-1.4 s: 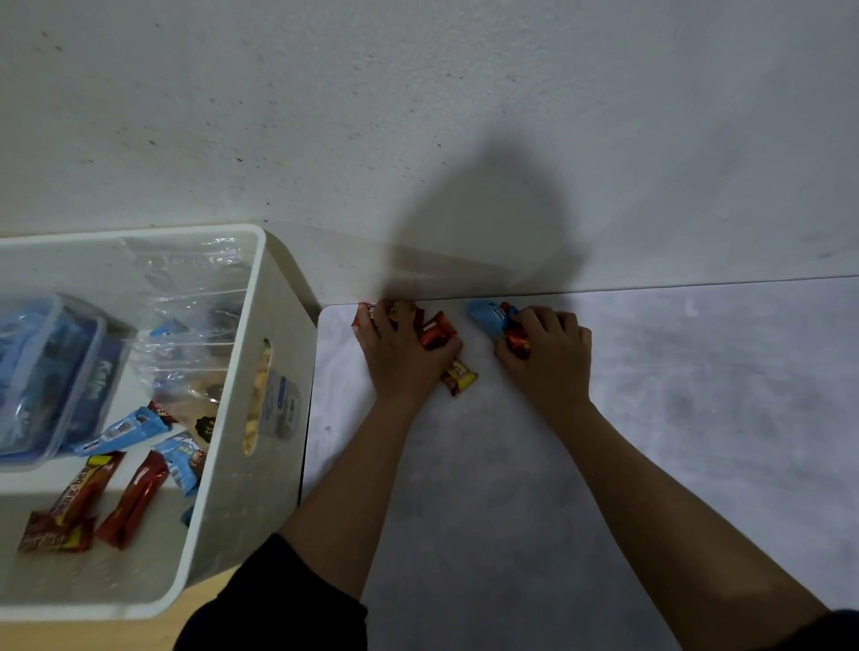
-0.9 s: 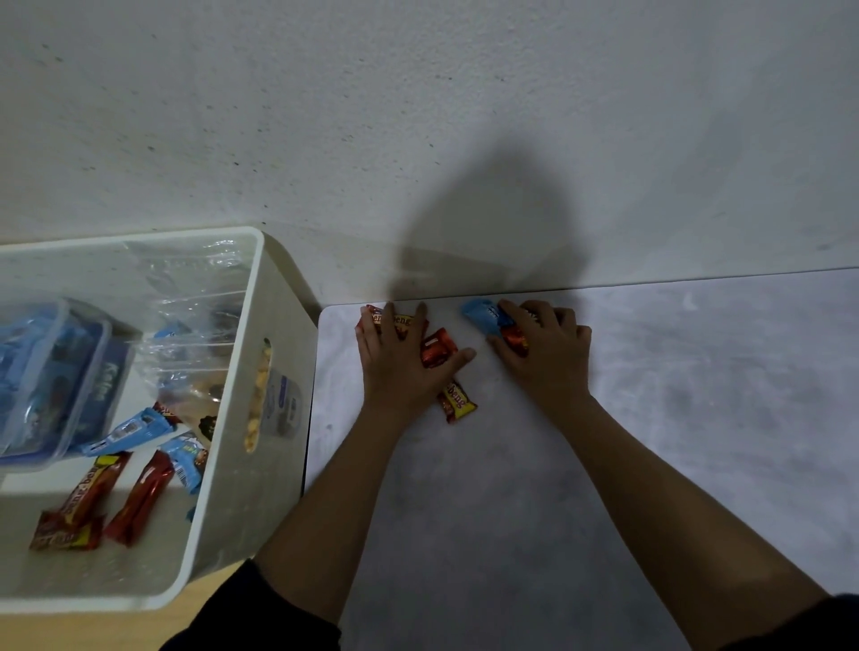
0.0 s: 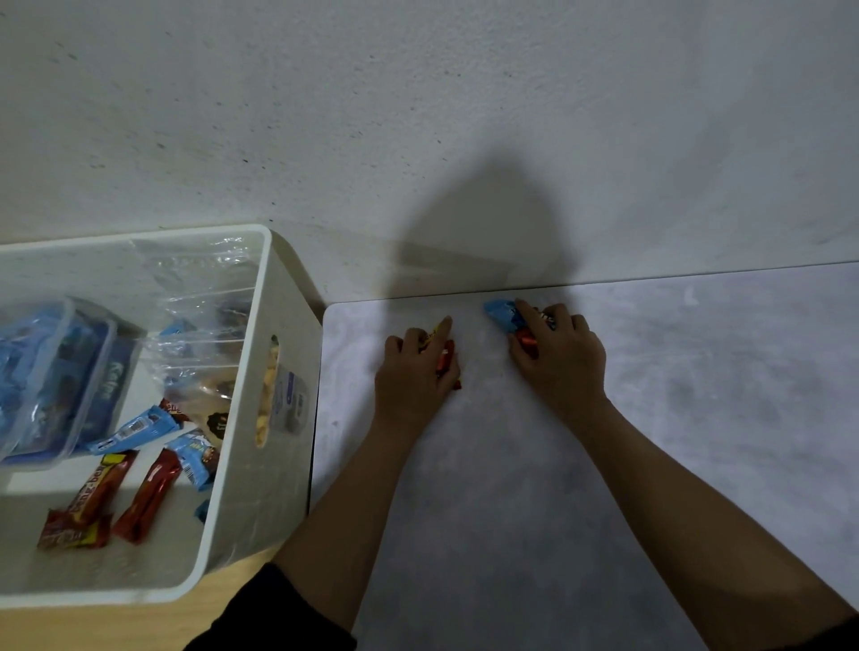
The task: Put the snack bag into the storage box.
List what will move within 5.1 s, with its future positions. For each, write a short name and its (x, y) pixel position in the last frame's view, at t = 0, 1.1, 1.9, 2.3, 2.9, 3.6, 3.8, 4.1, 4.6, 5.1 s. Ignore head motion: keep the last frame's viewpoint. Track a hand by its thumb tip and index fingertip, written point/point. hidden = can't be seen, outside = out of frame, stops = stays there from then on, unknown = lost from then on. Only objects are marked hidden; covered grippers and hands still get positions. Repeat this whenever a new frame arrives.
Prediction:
bunch of red and yellow snack packets: (442, 358) (431, 386) (286, 275) outside outside hidden hidden hidden hidden hidden
bunch of blue and red snack packets: (518, 326) (528, 383) (475, 264) (2, 298) (12, 376) hidden hidden hidden hidden hidden
left hand: (453, 358)/(446, 324) (450, 376)/(422, 335) (304, 247)/(235, 151) outside outside outside outside outside outside outside
right hand: (517, 333)/(523, 306) (524, 393)/(532, 352) (455, 276)/(456, 198) outside outside/(14, 327) outside outside outside outside outside

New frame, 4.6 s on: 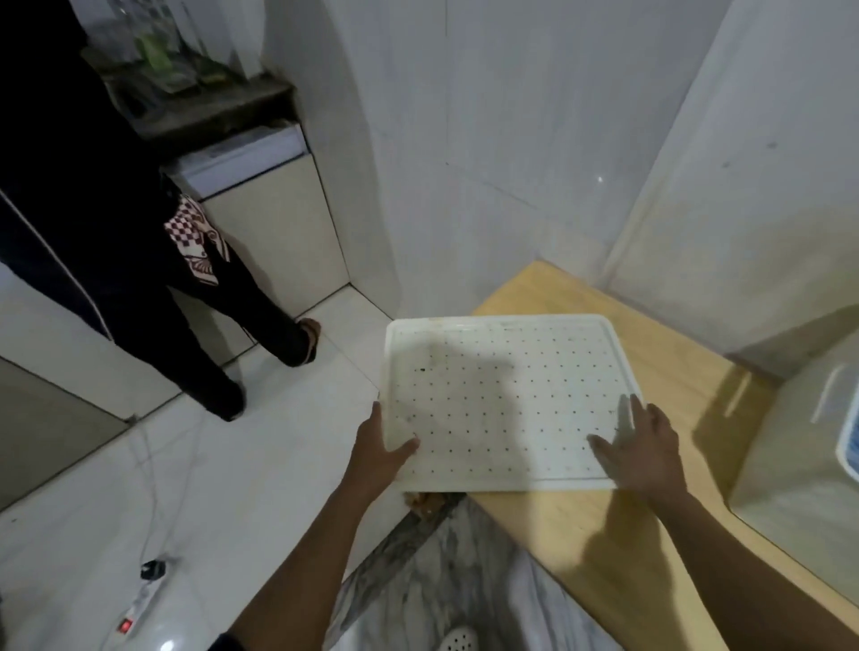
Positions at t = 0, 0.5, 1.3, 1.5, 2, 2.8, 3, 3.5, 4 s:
white perforated box lid: (507, 400) (487, 395) outside outside outside outside outside outside outside
left hand: (425, 438)/(384, 401) (401, 433)/(346, 380) (703, 327)/(637, 219) outside/(810, 291) outside outside outside outside outside
right hand: (587, 439)/(634, 401) (567, 447)/(612, 422) outside outside outside outside outside outside outside

